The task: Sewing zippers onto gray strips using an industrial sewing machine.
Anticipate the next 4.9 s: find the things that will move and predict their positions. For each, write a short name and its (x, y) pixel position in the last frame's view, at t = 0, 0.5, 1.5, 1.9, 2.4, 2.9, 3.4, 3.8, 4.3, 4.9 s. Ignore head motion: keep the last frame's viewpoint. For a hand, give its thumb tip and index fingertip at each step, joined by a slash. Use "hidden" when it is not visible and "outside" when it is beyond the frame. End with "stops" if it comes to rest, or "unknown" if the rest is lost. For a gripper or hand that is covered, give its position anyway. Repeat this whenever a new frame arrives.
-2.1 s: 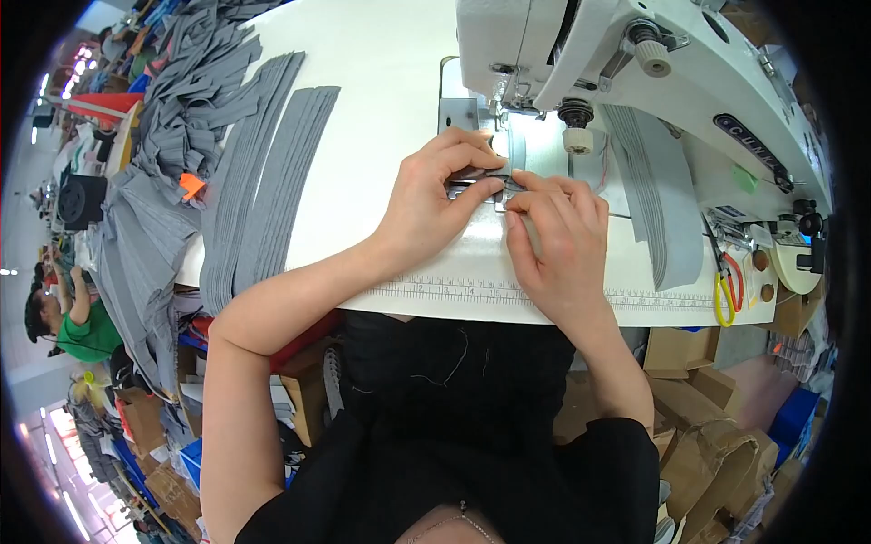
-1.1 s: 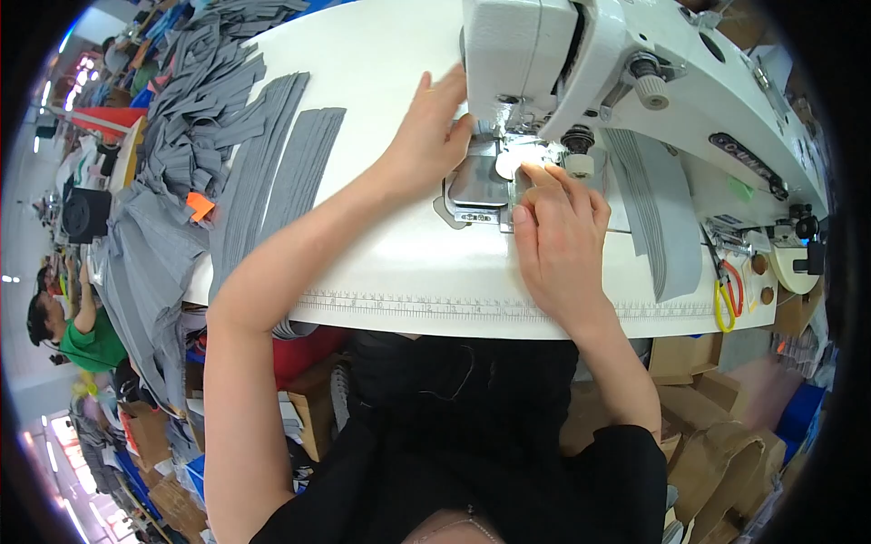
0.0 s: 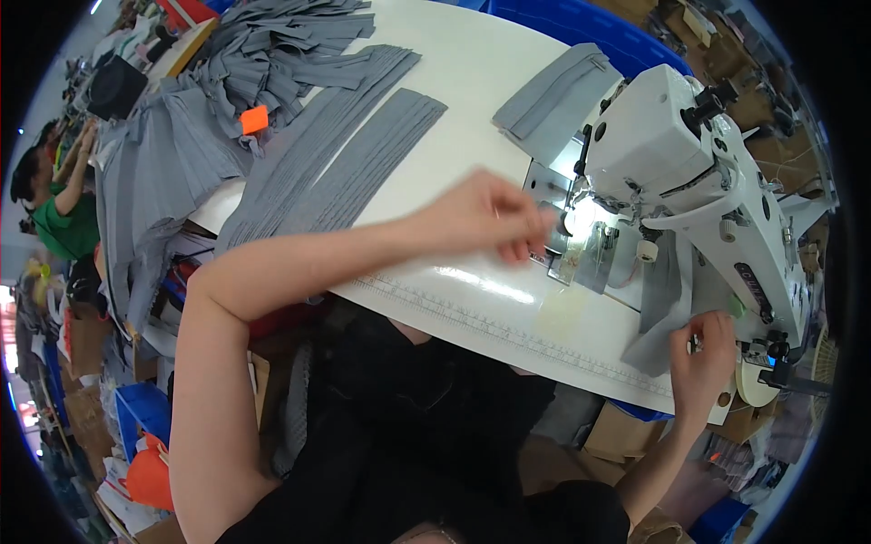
light gray lining strip: (670, 306) (532, 372) (541, 339) (488, 355) (511, 366) (494, 406) (615, 403) (611, 410) (593, 434) (590, 407)
gray zipper: hidden hidden (340, 72) (395, 124) (481, 243) (469, 262) (532, 409) (530, 394) (548, 395) (543, 379)
left hand: (550, 215)/(541, 237) (596, 321)/(601, 312) (327, 69)/(327, 62) (465, 222)/(467, 216) (435, 214)/(438, 188) (423, 157)/(427, 145) (565, 405)/(600, 365) (562, 395)/(577, 365) (585, 376)/(594, 354) (577, 349)/(589, 328)
right hand: (688, 332)/(695, 333) (543, 433)/(550, 427) (592, 303)/(593, 287) (534, 326)/(538, 305) (548, 361)/(552, 354) (519, 434)/(520, 422) (587, 391)/(601, 370) (592, 399)/(606, 375) (625, 373)/(635, 352) (614, 353)/(630, 341)

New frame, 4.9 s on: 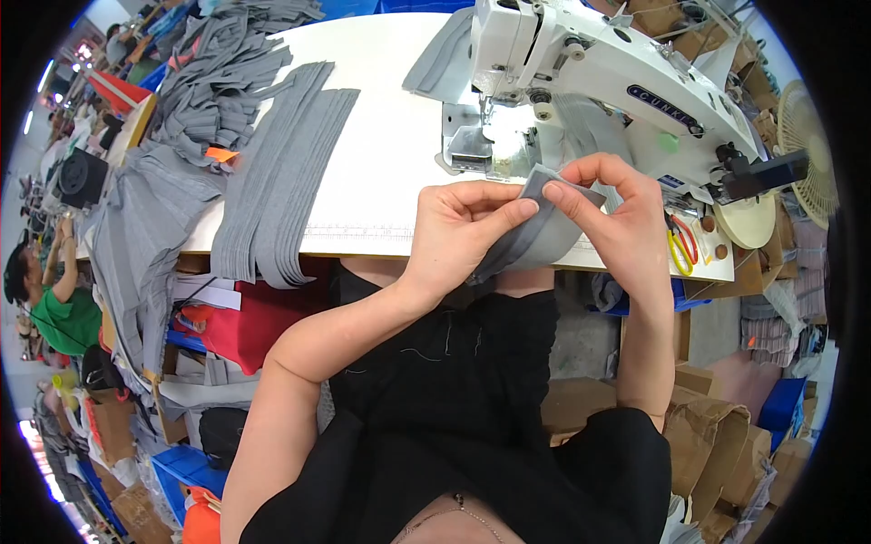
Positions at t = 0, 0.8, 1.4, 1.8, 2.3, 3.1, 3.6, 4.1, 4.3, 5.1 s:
light gray lining strip: (555, 238) (524, 222) (529, 220) (525, 225) (527, 226) (528, 221) (531, 221) (531, 220) (531, 219) (548, 220)
gray zipper: (510, 245) (491, 224) (495, 222) (494, 226) (501, 232) (503, 229) (508, 235) (507, 231) (508, 231) (522, 223)
left hand: (526, 207)/(530, 190) (504, 183)/(502, 184) (504, 181)/(500, 179) (487, 198)/(489, 163) (495, 213)/(503, 198) (492, 210)/(500, 202) (494, 216)/(503, 208) (497, 218)/(502, 210) (495, 203)/(500, 190) (535, 181)/(538, 178)
right hand: (553, 191)/(567, 182) (520, 160)/(528, 167) (519, 156)/(527, 160) (506, 161)/(525, 158) (509, 142)/(524, 147) (506, 138)/(514, 136) (512, 159)/(505, 147) (518, 160)/(513, 146) (522, 159)/(519, 151) (550, 166)/(559, 166)

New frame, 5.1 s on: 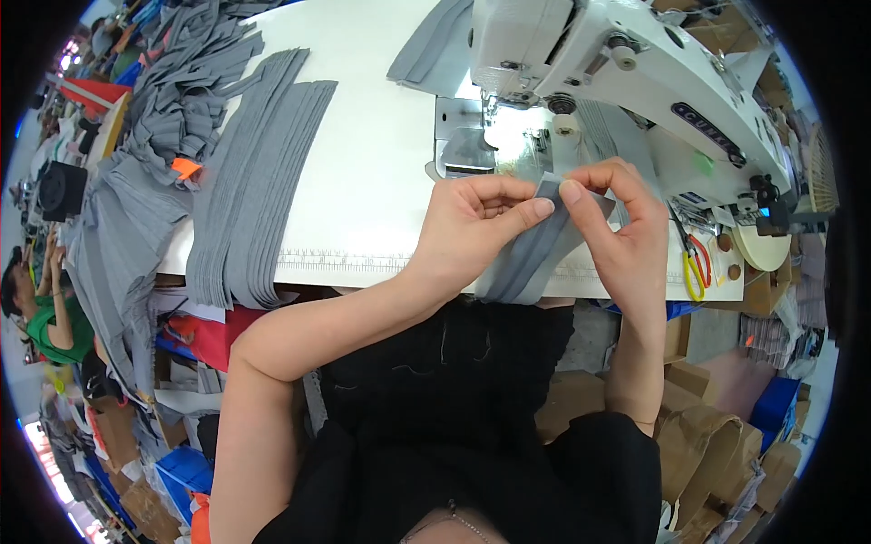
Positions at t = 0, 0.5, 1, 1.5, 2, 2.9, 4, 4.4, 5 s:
sewn gray zipper panel: (434, 50) (434, 50) (434, 50) (434, 50) (434, 50) (434, 50) (434, 50) (434, 50) (433, 21)
light gray lining strip: (555, 256) (624, 299) (600, 368) (586, 353) (561, 286) (527, 244) (524, 233) stops
gray zipper: (524, 258) (581, 282) (594, 305) (566, 304) (516, 274) (497, 246) (499, 240) stops
left hand: (542, 207)/(546, 200) (570, 282)/(567, 248) (569, 272)/(574, 262) (572, 248)/(578, 236) (533, 215)/(538, 218) (500, 268)/(511, 224) (495, 261)/(508, 228) (495, 263)/(506, 232) (439, 67)/(434, 33)
right hand: (563, 191)/(573, 190) (639, 244)/(648, 242) (662, 247)/(667, 236) (633, 229)/(645, 221) (584, 194)/(593, 189) (508, 152)/(528, 153) (512, 138)/(512, 126) (514, 148)/(508, 130) (509, 141)/(515, 125)

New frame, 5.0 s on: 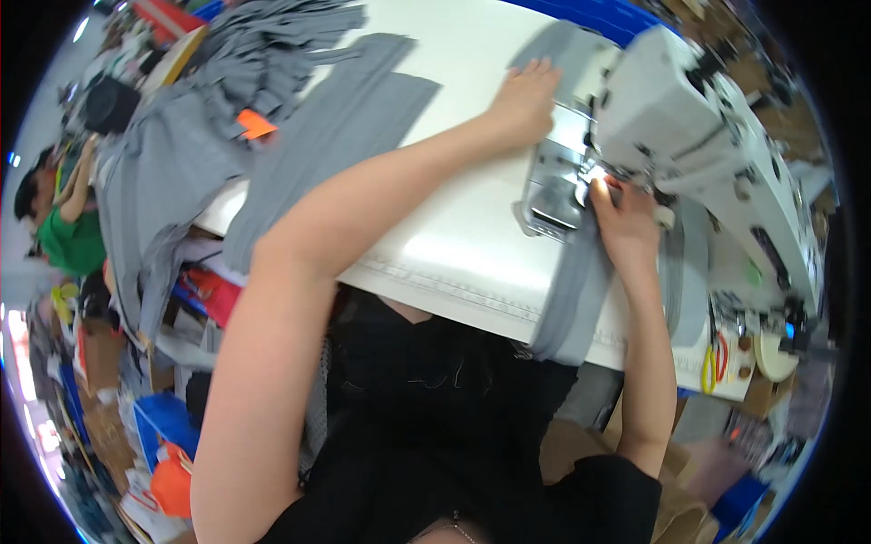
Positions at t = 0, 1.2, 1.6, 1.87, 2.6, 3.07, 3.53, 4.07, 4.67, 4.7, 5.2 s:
light gray lining strip: (591, 296) (636, 271) (636, 271) (636, 271) (636, 271) (636, 271) (636, 271) (636, 271) (641, 220) (640, 218) (599, 315)
gray zipper: (563, 292) (594, 233) (594, 233) (594, 233) (594, 233) (594, 233) (594, 233) (594, 233) (598, 215) (598, 214) (559, 334)
gray fabric strip: hidden (390, 151) (476, 256) (529, 287) (545, 321) (550, 315) (533, 282) (552, 283) (545, 282) (545, 281) (553, 285)
left hand: (552, 107)/(557, 72) (400, 92)/(410, 94) (477, 120)/(490, 130) (555, 224)/(563, 226) (570, 262)/(576, 248) (575, 254)/(580, 246) (560, 187)/(562, 190) (555, 214)/(561, 202) (551, 223)/(566, 207) (550, 223)/(565, 208) (552, 238)/(571, 216)
right hand: (595, 201)/(603, 187) (545, 248)/(558, 206) (475, 356)/(473, 329) (562, 264)/(590, 242) (577, 277)/(590, 256) (571, 277)/(574, 270) (548, 265)/(548, 254) (565, 261)/(571, 255) (572, 232)/(588, 233) (571, 232)/(586, 233) (578, 240)/(592, 234)

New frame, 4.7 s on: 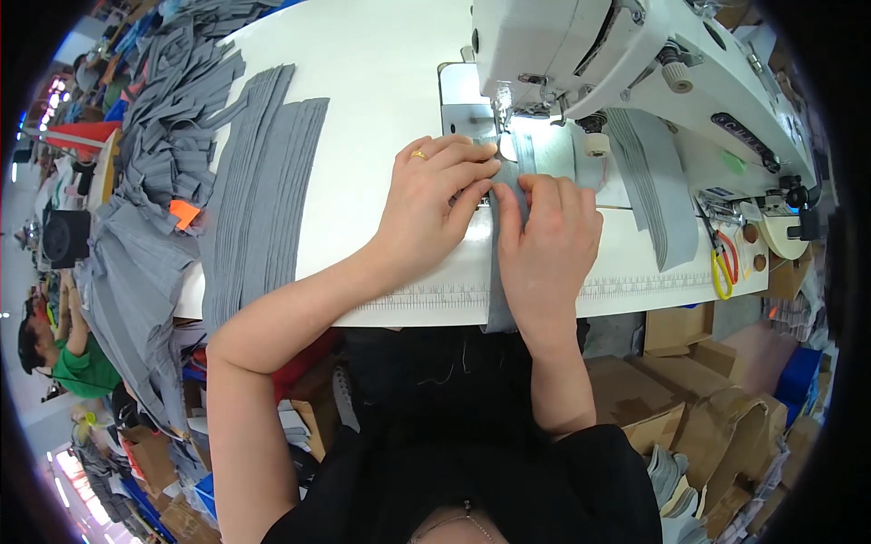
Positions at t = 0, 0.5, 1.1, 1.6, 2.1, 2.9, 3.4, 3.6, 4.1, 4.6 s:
light gray lining strip: (555, 160) (544, 293) (550, 133) (547, 271) (563, 278) (562, 234) (562, 249) (565, 251) (567, 247) (567, 243)
gray zipper: (527, 160) (532, 303) (531, 305) (531, 296) (536, 292) (536, 255) stops
right hand: (507, 190)/(524, 184) (519, 195)/(531, 183) (521, 187)/(540, 184) (518, 181)/(534, 188) (514, 193)/(532, 199) (543, 172)/(537, 156) (545, 183)/(508, 155) (544, 185)/(508, 154) (544, 187)/(512, 163) (543, 182)/(517, 174)

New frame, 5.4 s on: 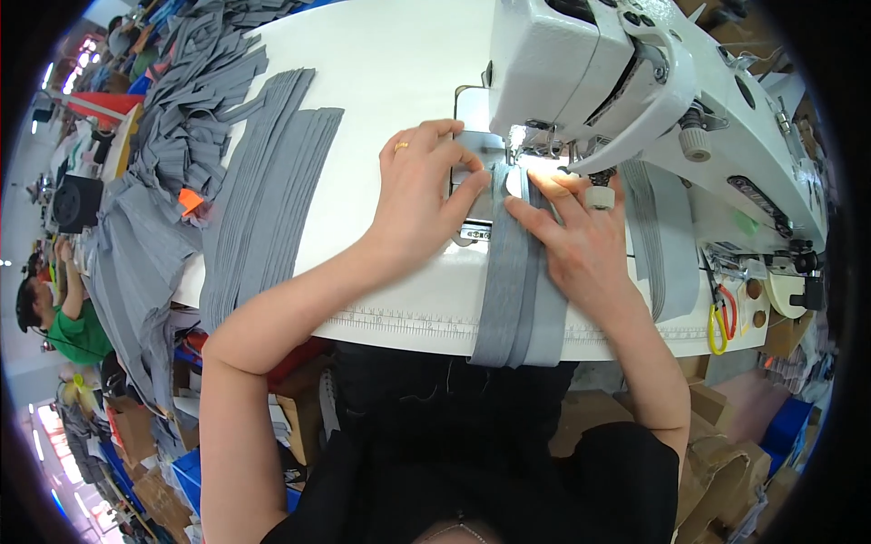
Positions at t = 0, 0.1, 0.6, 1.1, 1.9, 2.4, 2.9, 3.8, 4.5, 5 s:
gray zipper: (527, 299) (525, 300) (524, 300) (521, 299) (525, 301) (527, 299) (524, 297) (510, 273) (507, 328) (497, 380)
gray fabric strip: (502, 279) (500, 280) (498, 279) (492, 278) (501, 285) (502, 281) (498, 280) (442, 337) (477, 327) (464, 381)
left hand: (483, 179)/(474, 166) (485, 169)/(475, 164) (497, 174)/(483, 173) (492, 169)/(482, 163) (506, 241)/(501, 188) (503, 244)/(503, 188) (496, 224)/(469, 193) (430, 368)/(463, 340) (497, 382)/(498, 378) (502, 437)/(494, 415)
right hand: (548, 218)/(516, 203) (548, 217)/(516, 203) (546, 214)/(514, 200) (545, 212)/(508, 195) (551, 221)/(537, 209) (559, 218)/(546, 208) (570, 228)/(551, 208) (477, 372)/(490, 370) (482, 415)/(476, 415) (471, 459)/(463, 458)

